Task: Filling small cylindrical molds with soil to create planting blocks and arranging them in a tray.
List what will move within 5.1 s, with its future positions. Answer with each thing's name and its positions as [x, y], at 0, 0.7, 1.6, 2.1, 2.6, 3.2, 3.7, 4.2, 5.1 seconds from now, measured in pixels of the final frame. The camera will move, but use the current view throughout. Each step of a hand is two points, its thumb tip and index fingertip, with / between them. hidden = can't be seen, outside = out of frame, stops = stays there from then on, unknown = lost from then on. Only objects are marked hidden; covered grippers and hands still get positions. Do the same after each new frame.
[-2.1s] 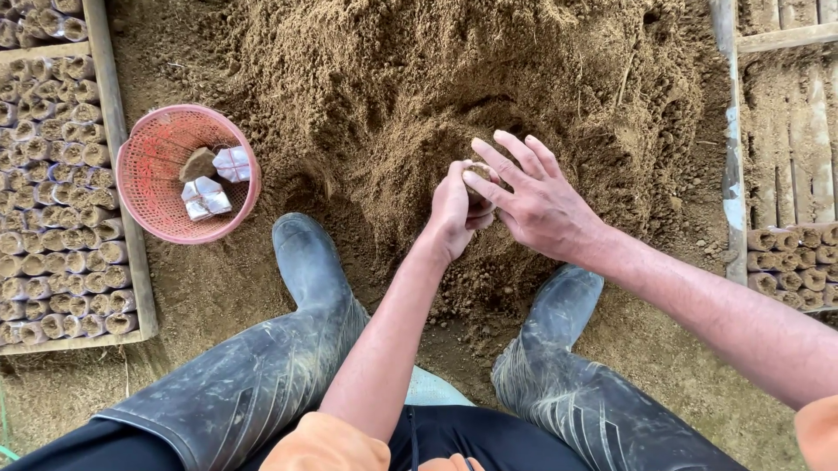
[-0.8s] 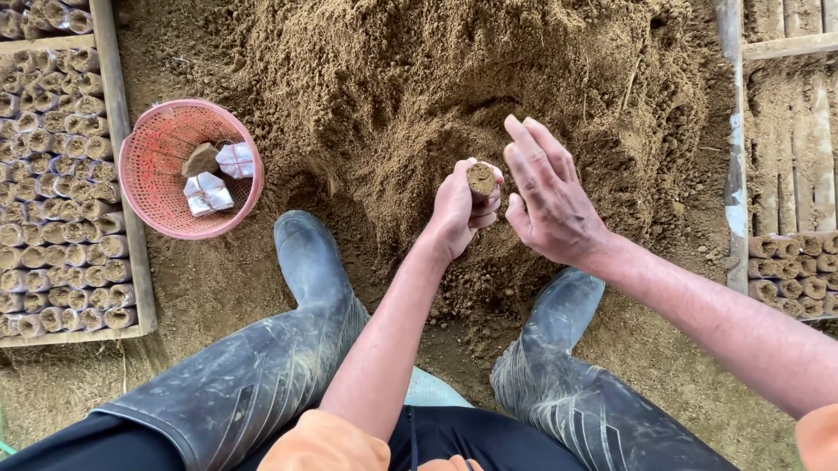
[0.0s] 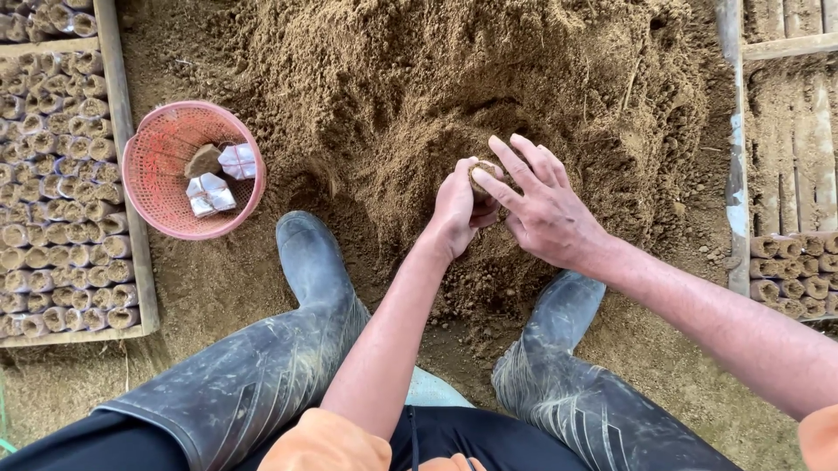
left hand: [477, 153]/[501, 175] [477, 155]/[499, 177] [477, 151]/[501, 174] [473, 154]/[496, 175] [481, 156]/[494, 181] [483, 161]/[490, 193] [486, 160]/[487, 188] [485, 165]/[502, 189] [477, 159]/[503, 181]
right hand: [516, 205]/[470, 173] [518, 203]/[470, 172] [519, 197]/[472, 167] [518, 188]/[488, 146] [490, 171]/[492, 172] [490, 172]/[493, 174] [492, 172]/[494, 173] [516, 150]/[519, 162] [554, 138]/[574, 169]

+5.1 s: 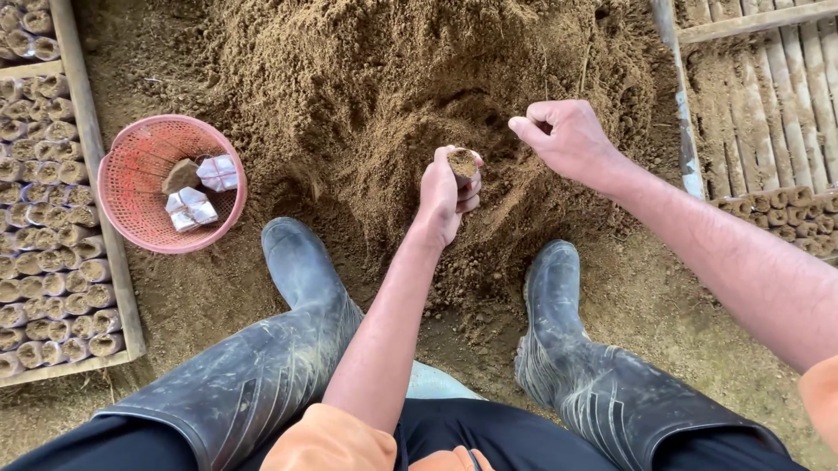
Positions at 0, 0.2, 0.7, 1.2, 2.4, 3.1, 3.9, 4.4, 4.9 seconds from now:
small soil-filled plastic tube: [462, 167] [459, 166] [461, 160] [435, 150] [426, 149] [447, 147] [450, 146] [453, 149] [456, 150]
left hand: [451, 148]/[478, 166] [447, 145]/[475, 163] [447, 139]/[476, 149] [422, 134]/[450, 139] [409, 132]/[438, 138] [427, 131]/[461, 137] [437, 126]/[468, 138] [440, 129]/[462, 140] [443, 138]/[459, 146]
right hand: [519, 121]/[541, 147] [503, 155]/[508, 134] [451, 187]/[442, 127] [490, 177]/[484, 160] [499, 119]/[481, 118] [491, 135]/[482, 73] [474, 162]/[445, 120] [463, 137]/[457, 121] [444, 147]/[448, 149]

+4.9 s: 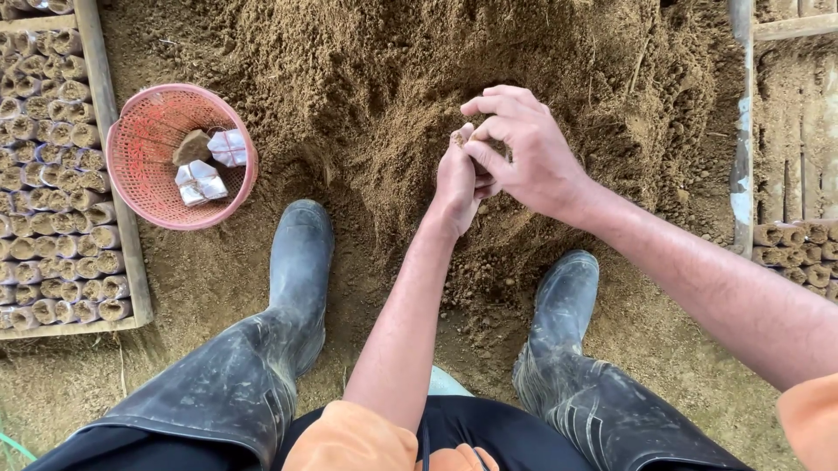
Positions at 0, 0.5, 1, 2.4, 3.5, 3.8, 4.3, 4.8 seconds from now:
small soil-filled plastic tube: [482, 149] [485, 154] [486, 157] [487, 168] [567, 197] [571, 191] [545, 167] [512, 142]
left hand: [470, 134]/[486, 145] [464, 128]/[503, 144] [474, 128]/[505, 152] [467, 143]/[487, 161] [545, 180]/[556, 198] [534, 167]/[527, 185] [543, 117]/[570, 157] [503, 109]/[526, 128]
right hand: [469, 148]/[472, 151] [526, 165]/[505, 104] [526, 174]/[475, 141] [481, 186]/[465, 147] [562, 213]/[568, 190] [564, 205]/[568, 188] [532, 181]/[534, 151] [504, 170]/[553, 86]

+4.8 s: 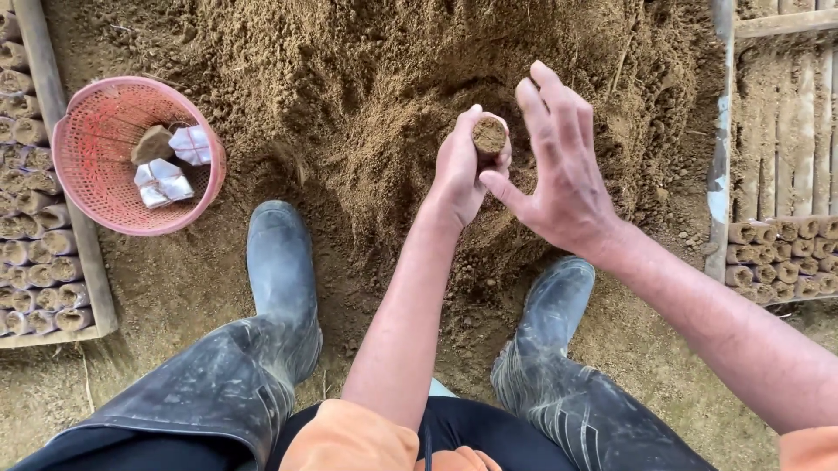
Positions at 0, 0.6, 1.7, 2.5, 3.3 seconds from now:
small soil-filled plastic tube: [488, 141] [488, 139] [481, 140] [489, 141] [492, 160]
left hand: [479, 107]/[502, 127] [479, 113]/[500, 128] [469, 115]/[485, 129] [477, 115]/[501, 129] [456, 123]/[499, 148]
right hand: [480, 171]/[527, 87] [484, 184]/[489, 119] [480, 188]/[484, 113] [485, 184]/[488, 125] [477, 186]/[467, 139]

